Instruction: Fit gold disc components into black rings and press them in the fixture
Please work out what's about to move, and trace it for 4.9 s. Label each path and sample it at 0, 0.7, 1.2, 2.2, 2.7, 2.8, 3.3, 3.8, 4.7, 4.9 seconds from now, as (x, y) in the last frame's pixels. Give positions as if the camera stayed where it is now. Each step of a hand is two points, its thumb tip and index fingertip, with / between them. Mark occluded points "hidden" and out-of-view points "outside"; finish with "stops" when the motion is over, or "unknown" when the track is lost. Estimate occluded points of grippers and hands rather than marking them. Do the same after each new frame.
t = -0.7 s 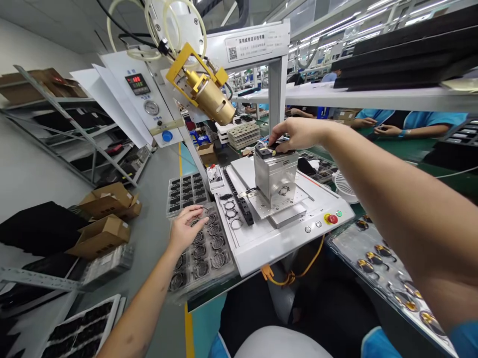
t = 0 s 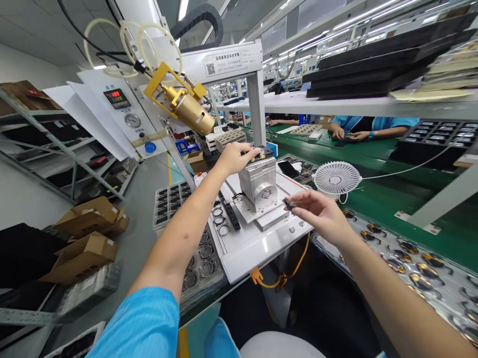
black ring: (289, 203) (317, 235) (321, 235) (278, 299) (286, 297) (292, 298) (274, 294) (269, 301) (288, 317) (287, 315)
black ring: (255, 152) (238, 145) stops
black and gold disc: (342, 220) (342, 220) (342, 220) (329, 241) (319, 255) (301, 277) (282, 273) (269, 274) (285, 274) (287, 274)
left hand: (259, 150)/(256, 158) (256, 183)/(253, 156) (282, 295)/(283, 282) (285, 312)/(280, 290) (292, 315)/(288, 284) (292, 314)/(293, 275) (274, 299)/(277, 273) (273, 315)/(271, 276) (298, 342)/(289, 289) (294, 337)/(292, 289)
right hand: (291, 209)/(292, 201) (312, 236)/(316, 215) (317, 238)/(317, 216) (328, 212)/(331, 209) (319, 251)/(313, 246) (304, 274)/(300, 276) (288, 276)/(285, 283) (285, 205)/(293, 206) (283, 267)/(284, 271) (283, 275)/(283, 272)

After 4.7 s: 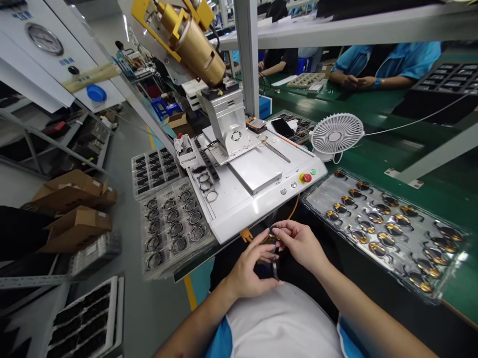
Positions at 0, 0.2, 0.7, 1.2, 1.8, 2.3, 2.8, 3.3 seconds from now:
black ring: (274, 270) (273, 267) (260, 249) (260, 254) (262, 255) (263, 254) (242, 236) (254, 244)
black and gold disc: (273, 234) (275, 234) (274, 246) (264, 253) (264, 254) (265, 253) (243, 236) (254, 244)
left hand: (281, 287)/(276, 246) (278, 283)/(279, 246) (263, 264)/(257, 239) (266, 272)/(255, 241) (266, 272)/(253, 243) (268, 270)/(257, 244) (244, 246)/(237, 229) (264, 257)/(250, 230)
right hand: (272, 229)/(272, 231) (272, 236)/(271, 232) (269, 242)/(275, 248) (260, 254)/(271, 249) (259, 255)/(267, 244) (257, 251)/(272, 254) (251, 214)/(261, 214) (263, 202)/(274, 208)

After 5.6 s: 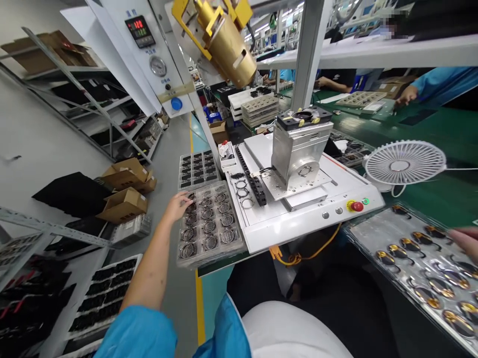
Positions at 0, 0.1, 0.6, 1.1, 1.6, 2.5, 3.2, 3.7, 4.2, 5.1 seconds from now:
black ring: (303, 116) (303, 116) (307, 110) (384, 111) (361, 219) (312, 275) (293, 275) (316, 271) (302, 268) (311, 292)
black ring: (190, 198) (189, 197) (213, 180) (299, 120) (292, 122) (277, 107) stops
black and gold disc: (401, 211) (401, 211) (401, 211) (401, 211) (401, 211) (401, 211) (399, 206) (360, 243) (315, 249) (313, 248)
left hand: (195, 199)/(191, 205) (195, 198)/(191, 205) (217, 182)/(216, 187) (327, 98)/(299, 120) (312, 139)/(306, 116) (309, 289)/(306, 263) (297, 287)/(291, 267) (315, 287)/(311, 256) (304, 280)/(302, 254) (316, 320)/(314, 263)

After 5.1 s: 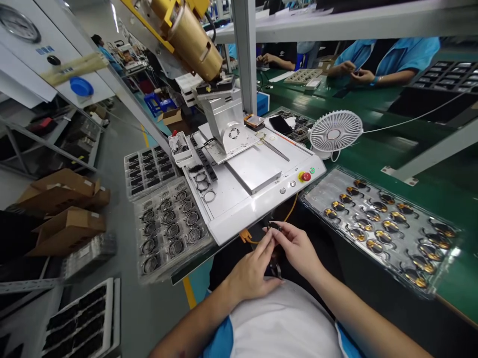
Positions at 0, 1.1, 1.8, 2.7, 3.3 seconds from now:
black ring: (276, 267) (270, 263) (262, 255) (260, 252) (259, 249)
black and gold disc: (273, 227) (275, 239) (269, 253) (269, 248) (266, 247)
left hand: (284, 288)/(277, 239) (273, 281)/(266, 241) (263, 273)/(254, 243) (262, 268)/(253, 240) (262, 263)/(252, 239)
right hand: (271, 232)/(266, 228) (271, 238)/(276, 242) (263, 257)/(272, 250) (255, 252)/(268, 246) (254, 248)/(266, 251)

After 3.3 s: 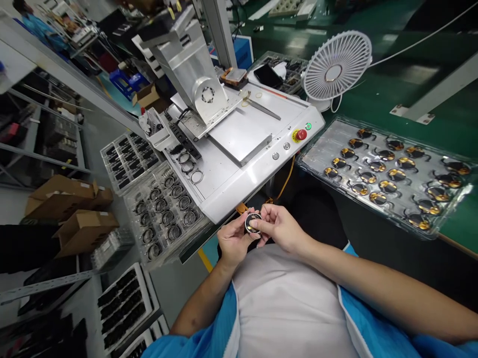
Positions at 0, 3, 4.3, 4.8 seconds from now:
black ring: outside outside (309, 104) (304, 156)
black ring: hidden (162, 190) (199, 30) (156, 13)
left hand: (259, 235)/(246, 213) (169, 189)/(168, 197) (229, 50)/(208, 35) (222, 131)/(213, 91)
right hand: (245, 223)/(261, 223) (352, 106)/(352, 106) (304, 115)/(307, 104) (296, 158)/(301, 131)

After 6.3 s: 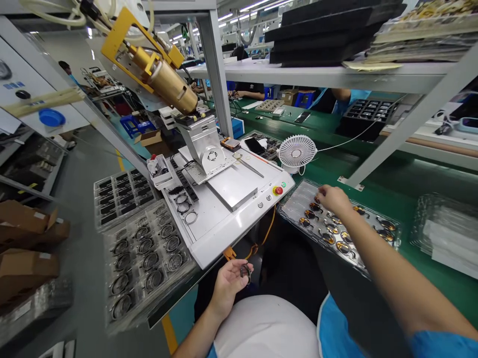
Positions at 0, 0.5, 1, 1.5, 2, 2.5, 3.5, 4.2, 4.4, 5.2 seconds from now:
black ring: (244, 271) (251, 273) (248, 272) (263, 274) (258, 281) (246, 269) (261, 283) (253, 276) (243, 267) (246, 274)
black and gold disc: hidden (323, 192) (318, 192) (271, 248) (263, 248) (249, 250) (256, 243) (256, 252) (252, 266) (247, 272)
left hand: (248, 278)/(246, 263) (255, 280)/(251, 265) (251, 281)/(248, 264) (266, 293)/(265, 250) (259, 298)/(256, 250) (247, 281)/(247, 247) (268, 299)/(258, 253) (257, 293)/(249, 256) (248, 283)/(240, 256) (249, 292)/(237, 261)
right hand: (315, 195)/(314, 193) (323, 195)/(323, 194) (313, 195)/(307, 191) (272, 245)/(262, 238) (266, 245)/(259, 246) (256, 216)/(262, 220) (255, 242)/(252, 244) (253, 253)/(261, 256) (248, 266)/(258, 266) (244, 276)/(254, 264)

